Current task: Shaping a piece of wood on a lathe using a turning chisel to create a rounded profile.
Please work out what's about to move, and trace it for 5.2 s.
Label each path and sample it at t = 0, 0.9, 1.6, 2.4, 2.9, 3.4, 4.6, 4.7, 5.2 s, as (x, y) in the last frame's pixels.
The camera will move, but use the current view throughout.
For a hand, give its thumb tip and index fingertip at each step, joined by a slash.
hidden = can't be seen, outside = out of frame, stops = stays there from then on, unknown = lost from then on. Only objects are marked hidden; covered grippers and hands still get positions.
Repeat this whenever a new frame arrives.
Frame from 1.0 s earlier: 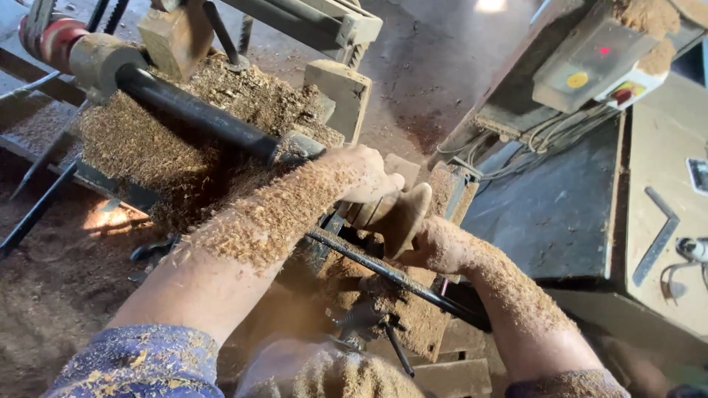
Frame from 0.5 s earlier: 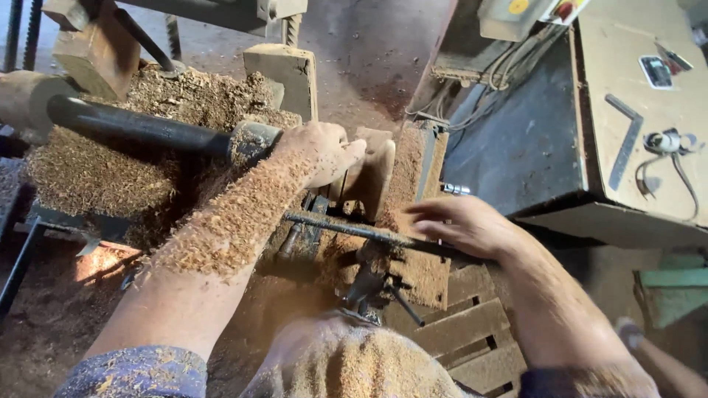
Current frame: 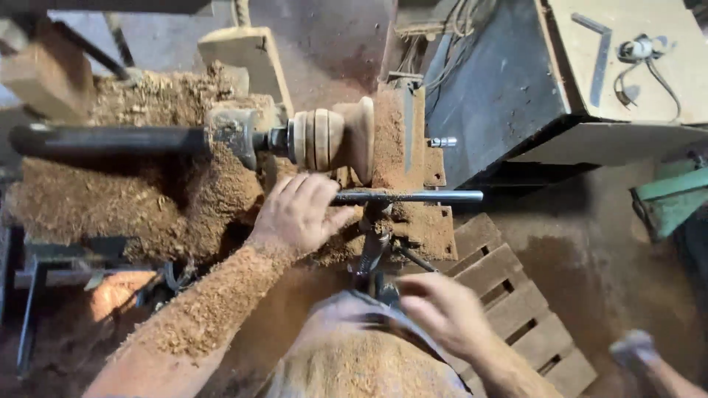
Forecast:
steel tool rest bar: (387, 197) (385, 198) (394, 194) (401, 182) (396, 192) (393, 207) (387, 197) stops
coil spring lever handle: (371, 265) (411, 298) (439, 284) (470, 249) (452, 284) (427, 308) (382, 326) (382, 332) (377, 334)
left hand: (355, 215)/(336, 190) (355, 206)/(319, 205) (365, 211)/(327, 211) (415, 239)/(402, 254) (414, 244)/(414, 257) (406, 255)/(406, 270) (402, 254)/(399, 268) (401, 252)/(403, 268) (402, 252)/(402, 263)
right hand: (409, 301)/(399, 282) (412, 369)/(419, 331) (472, 388)/(476, 309) (516, 286)/(497, 257) (478, 343)/(466, 324) (429, 362)/(433, 353) (359, 346)/(363, 332) (365, 349)/(358, 321) (357, 358)/(358, 334)

